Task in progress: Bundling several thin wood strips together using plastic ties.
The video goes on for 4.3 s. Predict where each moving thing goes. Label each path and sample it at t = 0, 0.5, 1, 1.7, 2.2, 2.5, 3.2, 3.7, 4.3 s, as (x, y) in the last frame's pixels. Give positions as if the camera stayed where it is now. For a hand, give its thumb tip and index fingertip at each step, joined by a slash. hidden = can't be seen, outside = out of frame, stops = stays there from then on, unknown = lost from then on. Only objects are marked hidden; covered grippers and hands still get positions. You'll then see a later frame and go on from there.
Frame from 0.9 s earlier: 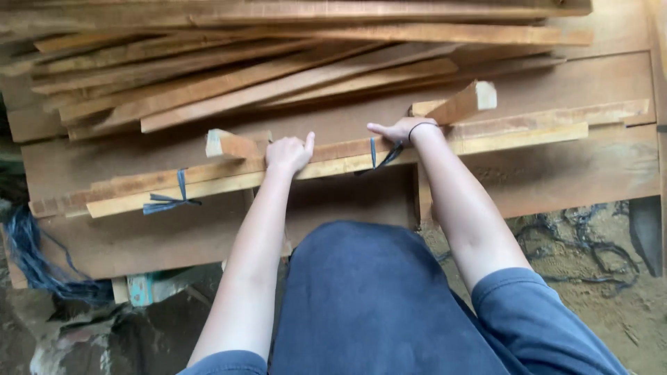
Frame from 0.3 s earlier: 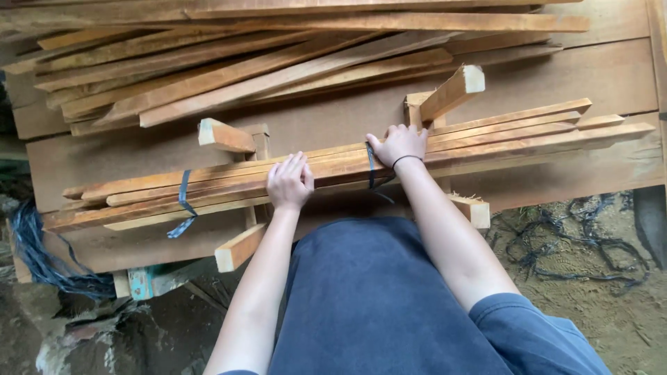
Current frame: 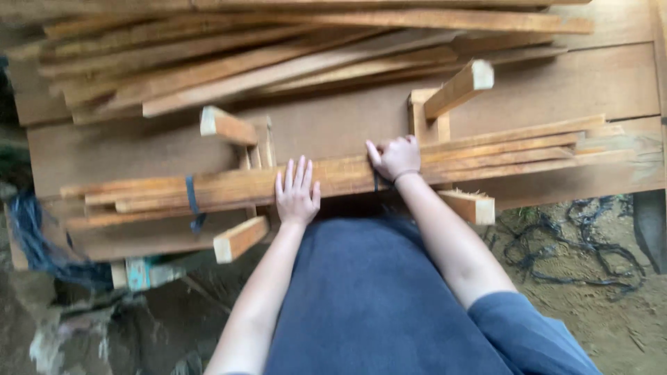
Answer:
tied bundle of thin wood strips: (342, 175) (340, 176) (341, 176) (334, 176) (336, 174) (325, 158) (338, 154) (341, 180) (340, 182)
left hand: (317, 183)/(312, 162) (315, 182)/(310, 166) (321, 170)/(311, 159) (282, 175)/(294, 182) (286, 172)/(301, 178) (276, 168)/(295, 167) (337, 175)/(318, 139) (330, 176)/(316, 158) (296, 174)/(304, 173)
right hand: (368, 145)/(378, 152) (352, 151)/(377, 160) (354, 152)/(375, 159) (348, 151)/(370, 157) (342, 171)/(367, 162) (345, 166)/(363, 135) (358, 170)/(370, 133) (364, 164)/(374, 163) (365, 153)/(378, 156)

